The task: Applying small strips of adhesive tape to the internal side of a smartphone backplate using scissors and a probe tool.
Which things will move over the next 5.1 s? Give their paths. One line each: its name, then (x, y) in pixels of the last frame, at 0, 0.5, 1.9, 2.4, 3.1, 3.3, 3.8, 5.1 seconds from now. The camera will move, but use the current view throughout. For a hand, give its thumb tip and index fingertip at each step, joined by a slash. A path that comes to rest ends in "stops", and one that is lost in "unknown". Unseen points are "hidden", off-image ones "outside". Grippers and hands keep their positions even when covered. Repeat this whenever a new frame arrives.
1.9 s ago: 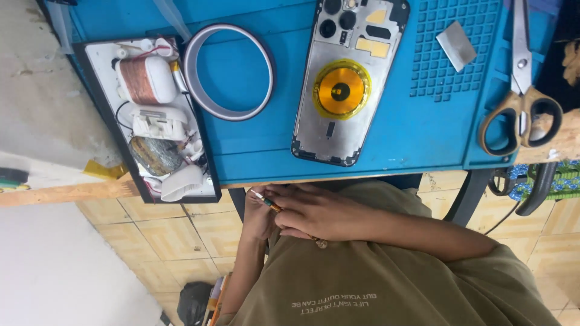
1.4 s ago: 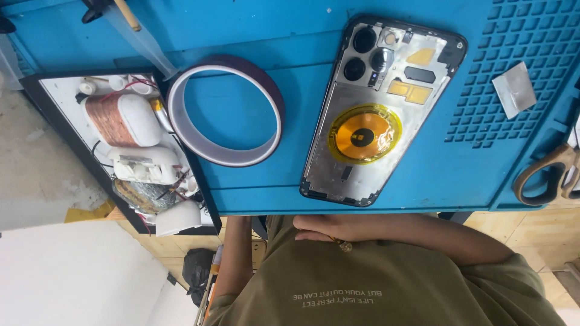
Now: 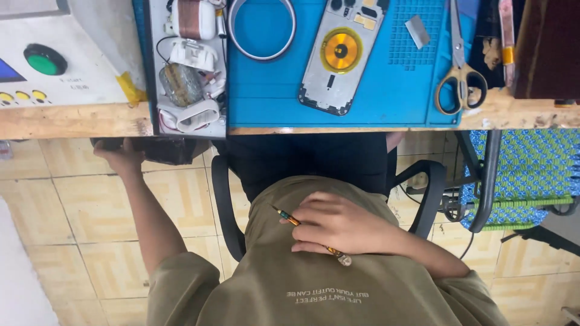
orange and green probe tool: (310, 233) (431, 154) (397, 117) (405, 126) (406, 127) (406, 126) (405, 121) (399, 193)
roll of amber tape: (262, 25) (262, 25) (262, 25) (262, 25) (262, 25) (262, 25) (262, 25) (350, 183)
left hand: (128, 139)/(111, 141) (206, 164)/(193, 165) (355, 103)/(354, 67) (354, 97)/(350, 73) (350, 96)/(351, 85) (350, 96)/(350, 81) (355, 101)/(352, 72) (360, 224)/(367, 203)
right hand: (290, 247)/(300, 236) (383, 167)/(387, 162) (362, 112)/(371, 112) (367, 122)/(377, 122) (368, 123)/(378, 123) (367, 122)/(375, 123) (366, 118)/(376, 119) (365, 236)/(361, 192)

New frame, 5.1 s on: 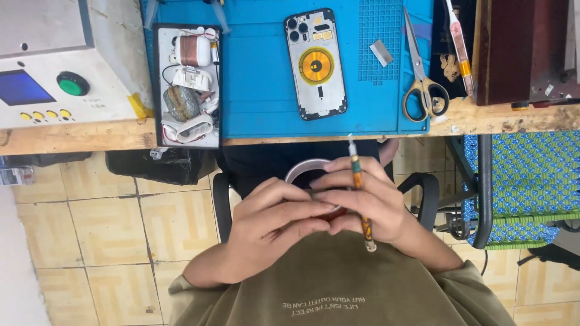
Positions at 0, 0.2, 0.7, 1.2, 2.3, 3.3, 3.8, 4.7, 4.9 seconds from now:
orange and green probe tool: (361, 193) (374, 191) (380, 185) (382, 175) hidden (378, 193) (377, 191) (397, 194) (400, 199)
roll of amber tape: (315, 184) (338, 217) (344, 212) (352, 204) (351, 207) (345, 208) (344, 205) (348, 193) (349, 194)
left hand: (325, 220)/(329, 199) (326, 235)/(331, 219) (332, 235)/(338, 221) (330, 228)/(339, 214) (333, 229)/(339, 220) (329, 231)/(334, 223) (334, 232)/(333, 218) (323, 214)/(311, 201) (317, 208)/(311, 200)
right hand: (333, 233)/(328, 193) (366, 224)/(350, 218) (380, 201)/(359, 195) (382, 180)/(360, 179) (387, 198)/(338, 168) (362, 228)/(341, 173) (359, 230)/(341, 174) (334, 230)/(359, 210) (330, 228)/(362, 214)

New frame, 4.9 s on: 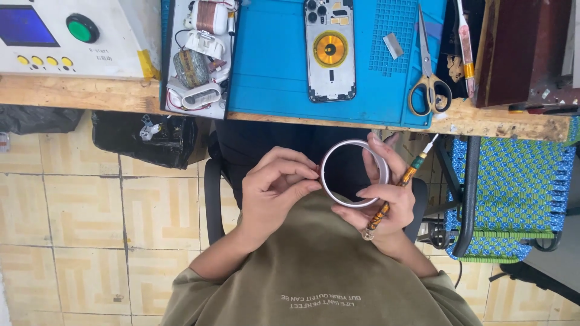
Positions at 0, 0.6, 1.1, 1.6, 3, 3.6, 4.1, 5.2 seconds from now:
orange and green probe tool: (401, 186) (394, 188) (369, 175) (369, 162) (372, 82) (395, 43) stops
roll of amber tape: (354, 173) (350, 176) (328, 159) (329, 147) (260, 81) (261, 79) (265, 72) (275, 76)
scissors with tan handles: (427, 68) (427, 68) (427, 68) (427, 68) (427, 68) (428, 63) (425, 88) (342, 78)
left hand: (322, 184)/(317, 174) (316, 181)/(317, 180) (298, 161)/(294, 155) (306, 142)/(306, 140) (246, 64)/(252, 33) (254, 59)/(260, 61) (262, 61)/(261, 43) (291, 56)/(281, 47)
right hand: (331, 205)/(364, 194) (328, 207)/(359, 195) (325, 186)/(331, 176) (324, 170)/(328, 162) (331, 92)/(340, 53) (428, 92)/(437, 65) (436, 111)/(438, 70) (367, 109)/(347, 74)

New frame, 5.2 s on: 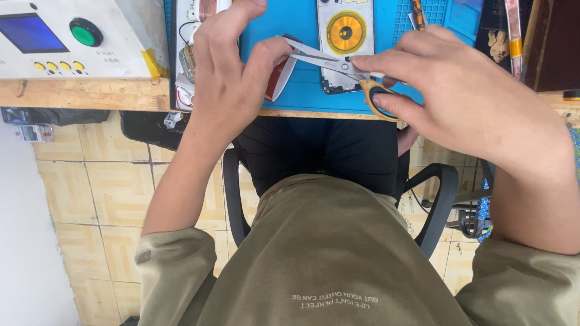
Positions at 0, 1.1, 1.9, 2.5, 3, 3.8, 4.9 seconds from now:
roll of amber tape: (280, 71) (280, 69) (281, 69) (240, 64) stops
scissors with tan handles: (353, 70) (364, 76) (335, 67) (438, 137) (462, 158) (419, 65) (429, 59)
small amber tape strip: hidden hidden hidden (283, 98) (321, 138) (329, 123) (327, 125)
left hand: (297, 48)/(283, 41) (300, 47)/(280, 41) (280, 37)/(273, 41) (288, 105)/(277, 89) (328, 161)/(325, 146) (324, 136)/(324, 119) (330, 139)/(331, 113)
right hand: (381, 105)/(359, 66) (394, 109)/(370, 69) (363, 88)/(339, 57) (438, 170)/(432, 119) (478, 204)/(446, 150) (421, 100)/(423, 76) (417, 96)/(441, 50)

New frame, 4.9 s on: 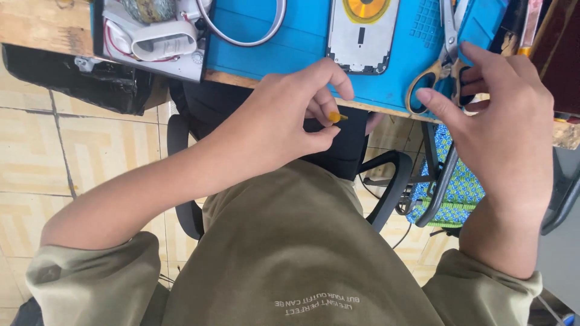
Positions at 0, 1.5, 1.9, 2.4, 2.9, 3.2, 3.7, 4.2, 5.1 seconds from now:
scissors with tan handles: (449, 53) (449, 147) (444, 143) (443, 142) (437, 140) (435, 139) (435, 140) (438, 145) (441, 68)
small amber tape strip: (336, 117) (336, 122) (338, 123) (338, 124) (341, 125) (342, 124) (344, 125) (348, 126) (370, 125)
left hand: (336, 133)/(346, 103) (347, 112)/(343, 118) (347, 113)/(342, 121) (348, 112)/(343, 120) (349, 112)/(342, 121) (350, 113)/(345, 121) (352, 113)/(346, 121) (355, 113)/(349, 119) (356, 132)/(356, 122)
right hand: (426, 92)/(465, 46) (473, 174)/(426, 135) (466, 159)/(421, 129) (471, 160)/(419, 129) (454, 163)/(418, 131) (453, 162)/(417, 131) (454, 156)/(418, 131) (456, 162)/(418, 134) (413, 120)/(442, 105)

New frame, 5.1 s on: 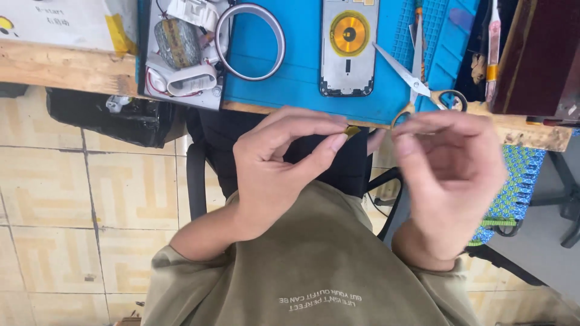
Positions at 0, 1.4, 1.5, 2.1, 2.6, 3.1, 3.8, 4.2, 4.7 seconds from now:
roll of amber tape: (250, 42) (250, 42) (250, 42) (250, 42) (250, 42) (250, 42) (252, 181) (285, 181) (287, 175)
small amber tape strip: (351, 131) (288, 106) (284, 103) (319, 126) (315, 144) (269, 163) hidden hidden hidden
small amber tape strip: hidden (365, 123) (362, 119) (333, 145) (321, 148) hidden hidden hidden hidden
left hand: (341, 139)/(339, 130) (279, 113)/(280, 104) (287, 122)/(276, 106) (309, 147)/(315, 130) (312, 155)/(310, 141) (254, 161)/(258, 157) (111, 109)/(107, 110) (77, 116)/(69, 120) (291, 197)/(269, 166)
right hand: (390, 128)/(411, 114) (379, 118)/(407, 102) (376, 117)/(405, 101) (345, 151)/(360, 134) (338, 156)/(344, 144) (308, 138)/(300, 128) (269, 196)/(270, 190) (311, 198)/(294, 200) (295, 197)/(299, 195)

